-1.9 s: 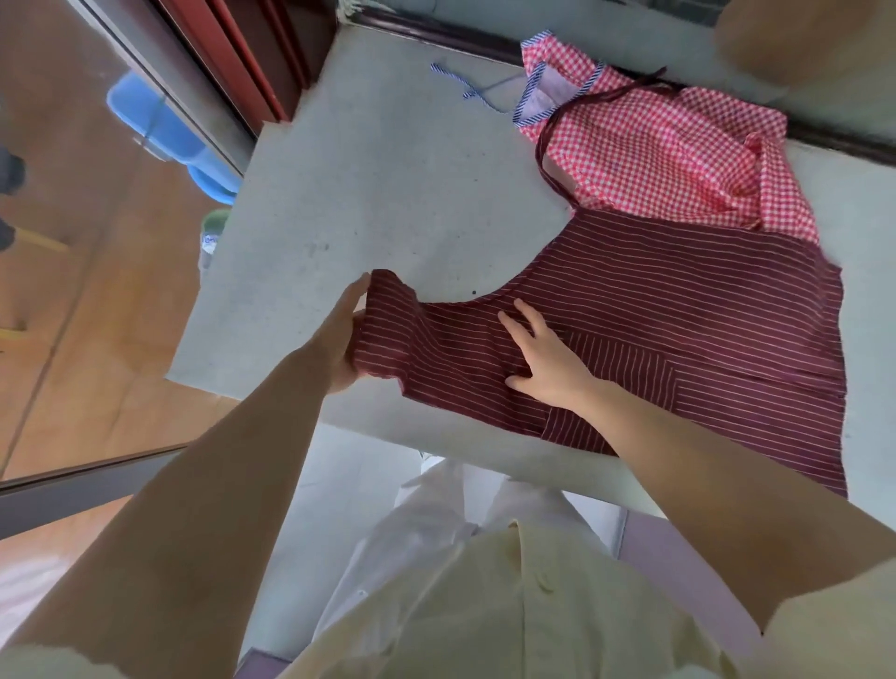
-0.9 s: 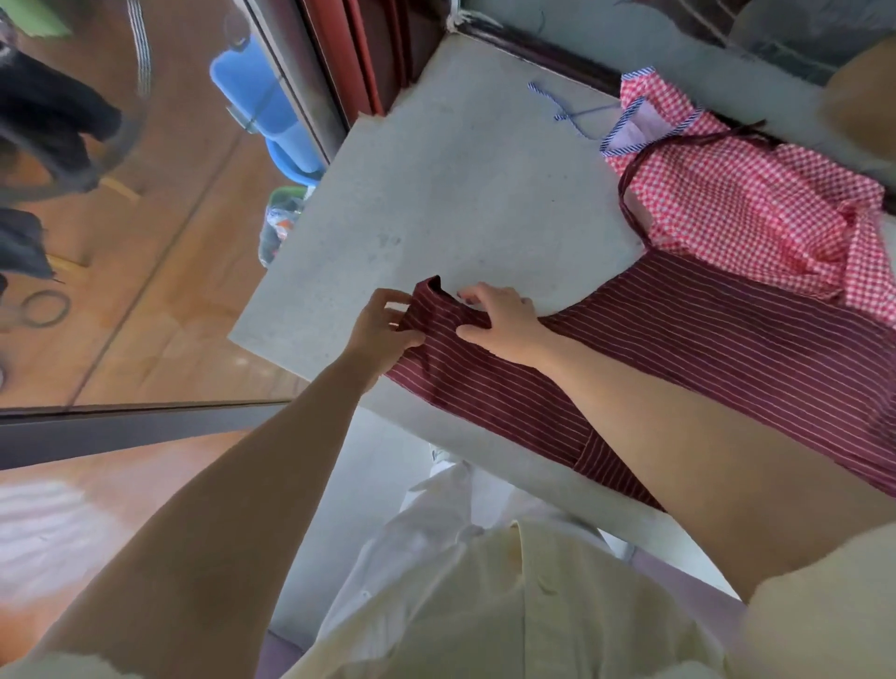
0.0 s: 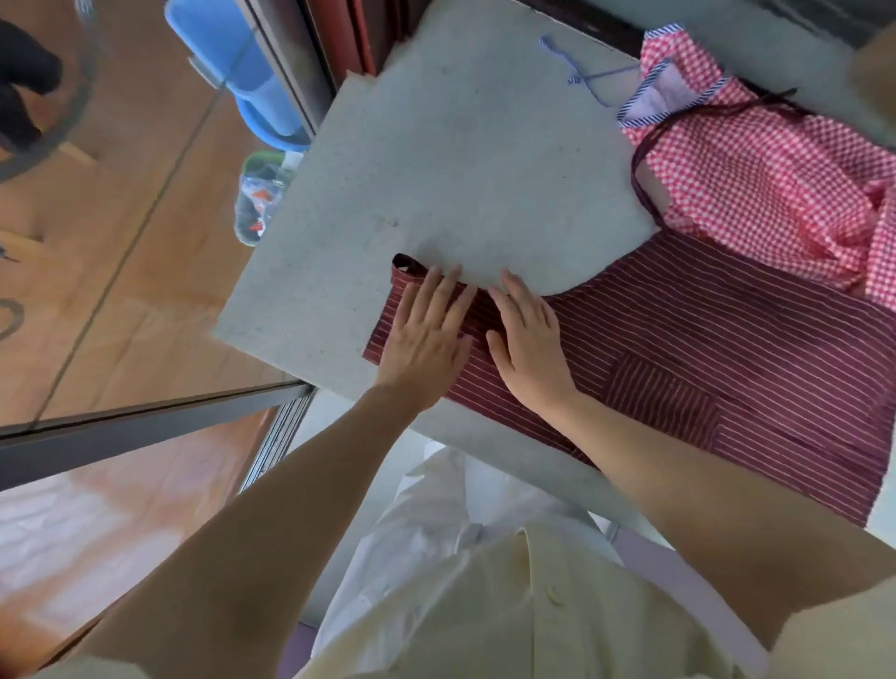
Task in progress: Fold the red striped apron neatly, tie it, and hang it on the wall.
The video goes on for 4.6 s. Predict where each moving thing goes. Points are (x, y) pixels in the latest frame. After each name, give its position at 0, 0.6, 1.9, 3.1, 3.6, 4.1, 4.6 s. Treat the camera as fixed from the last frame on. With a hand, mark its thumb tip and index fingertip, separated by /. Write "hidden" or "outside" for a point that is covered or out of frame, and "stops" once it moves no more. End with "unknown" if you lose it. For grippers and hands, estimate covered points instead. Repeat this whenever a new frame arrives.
dark red striped apron: (686, 357) (693, 387) (708, 389) (756, 420) (760, 410) (787, 431) (754, 420)
left hand: (465, 330)/(463, 284) (526, 377)/(526, 328) (647, 424)/(655, 382) (596, 376)/(582, 396) (708, 512)/(693, 482) (701, 434)/(669, 390) (631, 418)/(600, 400)
right hand: (493, 328)/(496, 286) (560, 390)/(574, 353) (799, 494)/(817, 462) (621, 391)/(591, 379) (771, 447)/(746, 449) (884, 509)/(861, 508) (829, 506)/(833, 509)

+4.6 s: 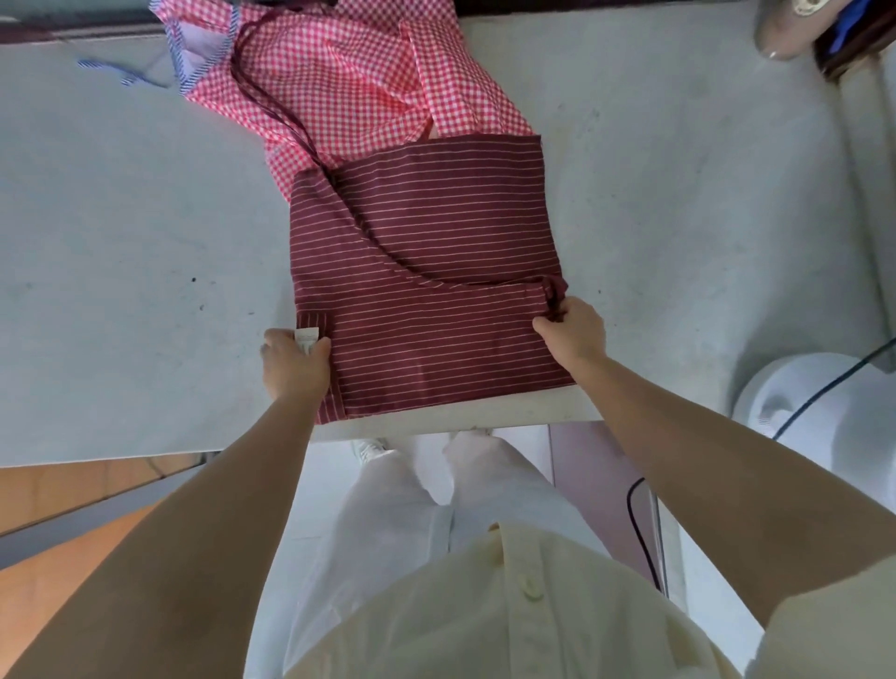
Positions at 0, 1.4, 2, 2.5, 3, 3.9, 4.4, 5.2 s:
dark red striped apron: (427, 280) (438, 294) (426, 324) (419, 306) (429, 289) (437, 298) stops
left hand: (323, 338)/(292, 338) (383, 453)/(372, 360) (337, 478)/(324, 384) (319, 380)/(334, 380) (317, 317)/(317, 351) (301, 319)/(300, 334) (307, 322)/(285, 317) (388, 318)/(358, 279)
right hand: (538, 317)/(544, 317) (450, 411)/(427, 346) (429, 413)/(412, 385) (433, 396)/(431, 390) (599, 261)/(539, 294) (556, 279)/(560, 294) (551, 292)/(575, 257) (511, 289)/(527, 248)

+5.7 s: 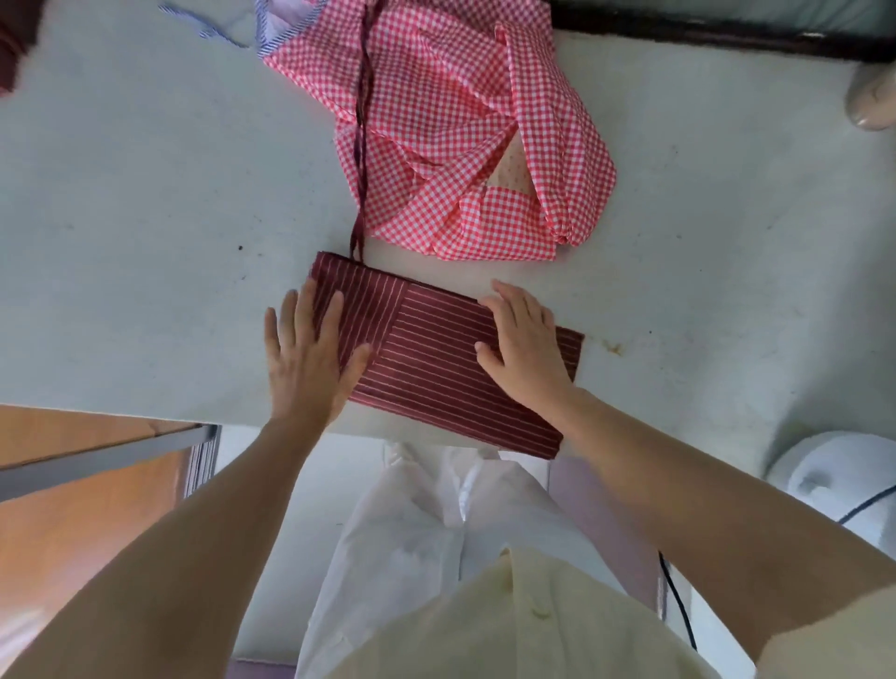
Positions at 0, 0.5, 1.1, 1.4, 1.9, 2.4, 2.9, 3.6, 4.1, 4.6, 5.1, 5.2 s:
dark red striped apron: (441, 353) (411, 376) (410, 374) (398, 344) (279, 178) (341, 306) (352, 314) (345, 323) (343, 323) (337, 317) (336, 300) (337, 298)
left hand: (362, 341)/(328, 297) (354, 398)/(352, 418) (356, 383)/(360, 399) (301, 321)/(310, 322) (210, 270)/(232, 258) (297, 332)/(298, 339) (296, 347)/(295, 368) (312, 364)/(331, 319) (347, 406)/(329, 331) (298, 351)/(293, 341) (291, 303)/(280, 316) (287, 298)/(264, 294)
right hand: (481, 343)/(486, 306) (433, 341)/(453, 329) (417, 350)/(407, 349) (378, 289)/(378, 275) (360, 263)/(361, 233) (383, 309)/(390, 308) (397, 315)/(406, 316) (392, 331)/(407, 281) (362, 362)/(369, 309) (383, 346)/(390, 333) (375, 279)/(399, 305) (374, 277)/(396, 301)

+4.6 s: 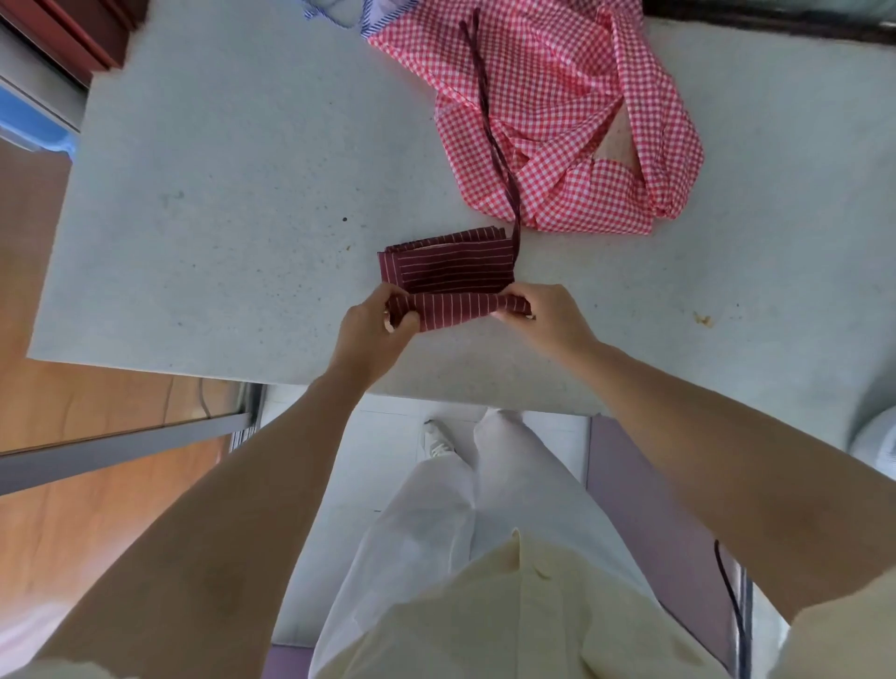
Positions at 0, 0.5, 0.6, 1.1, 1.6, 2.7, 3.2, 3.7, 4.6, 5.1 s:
dark red striped apron: (451, 283) (444, 269) (443, 267) (460, 271) (461, 291) (445, 530) (452, 633) (419, 632) (486, 633) (517, 533)
left hand: (417, 314)/(410, 305) (404, 269)/(391, 283) (399, 265)/(375, 261) (456, 261)/(420, 245) (461, 276)/(436, 274) (470, 508)/(457, 494) (481, 611)/(462, 585) (437, 669)/(428, 571) (389, 579)/(418, 550) (471, 551)/(473, 536)
right hand: (492, 313)/(495, 301) (480, 250)/(501, 275) (477, 248)/(497, 272) (474, 249)/(500, 268) (467, 271)/(463, 270) (547, 461)/(574, 490) (542, 533)/(543, 531) (473, 529)/(463, 530) (475, 587)/(455, 579) (517, 507)/(504, 489)

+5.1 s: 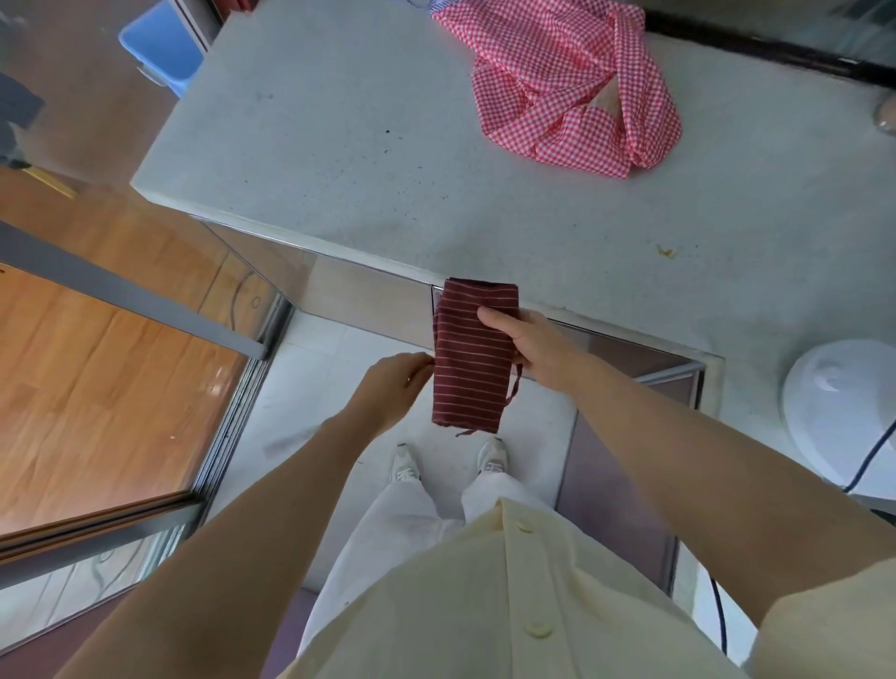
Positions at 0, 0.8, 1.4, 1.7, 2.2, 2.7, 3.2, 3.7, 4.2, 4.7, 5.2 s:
dark red striped apron: (473, 354) (501, 416) (444, 335) (473, 325) (490, 318) (481, 200) (446, 185) (447, 181) (449, 190) (466, 186) (473, 194)
left hand: (432, 361)/(437, 365) (479, 399)/(480, 346) (406, 313)/(402, 330) (443, 324)/(438, 340) (452, 312)/(464, 316) (438, 210)/(447, 205) (417, 180)/(427, 186) (433, 151)/(432, 169) (450, 184)/(445, 180) (453, 173)/(454, 160) (461, 179)/(468, 176)
right hand: (474, 315)/(468, 317) (469, 404)/(463, 379) (459, 336)/(473, 352) (469, 321)/(468, 329) (500, 325)/(489, 317) (507, 208)/(492, 178) (462, 181)/(459, 192) (446, 190)/(453, 183) (499, 181)/(497, 189) (472, 177)/(488, 188) (468, 174)/(465, 188)

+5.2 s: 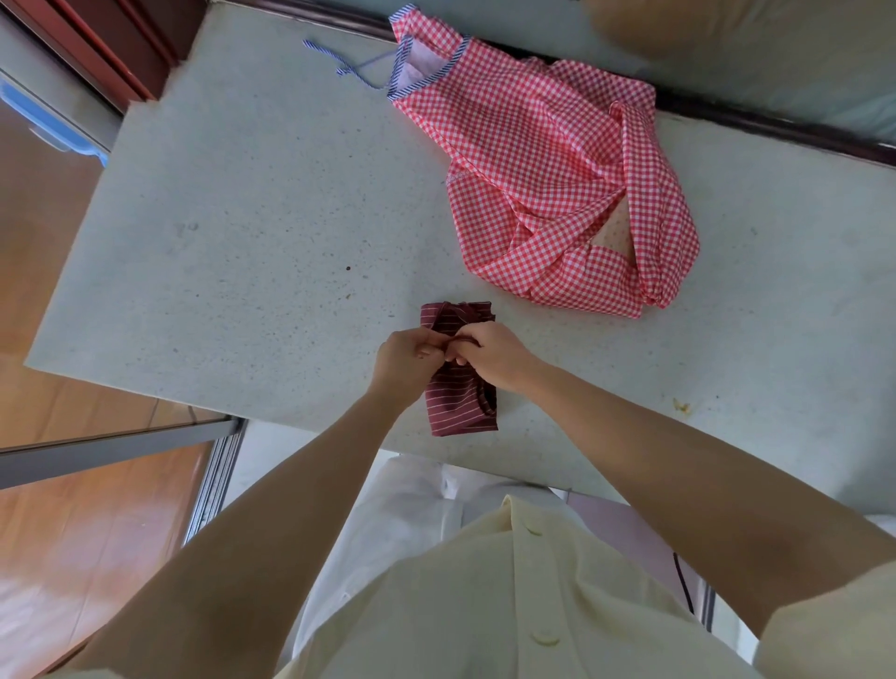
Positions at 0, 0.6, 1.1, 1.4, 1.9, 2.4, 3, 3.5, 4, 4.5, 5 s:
dark red striped apron: (459, 368) (457, 373) (455, 373) (455, 375) (457, 374) (455, 379) (452, 387) (454, 390) (453, 383) stops
left hand: (443, 350)/(452, 343) (439, 344)/(431, 327) (438, 350)/(439, 362) (444, 369)/(435, 369) (426, 362)/(416, 369) (444, 353)/(451, 365) (449, 365)/(441, 365) (443, 363)/(429, 368) (423, 370)/(436, 368) (439, 376)/(425, 364) (431, 375)/(423, 354)
right hand: (452, 342)/(449, 362) (444, 359)/(447, 349) (446, 356)/(452, 360) (444, 359)/(451, 362) (459, 357)/(477, 366) (456, 367)/(472, 372) (452, 359)/(440, 342) (450, 368)/(454, 366) (446, 373)/(446, 369) (433, 354)/(454, 381) (440, 364)/(450, 377)

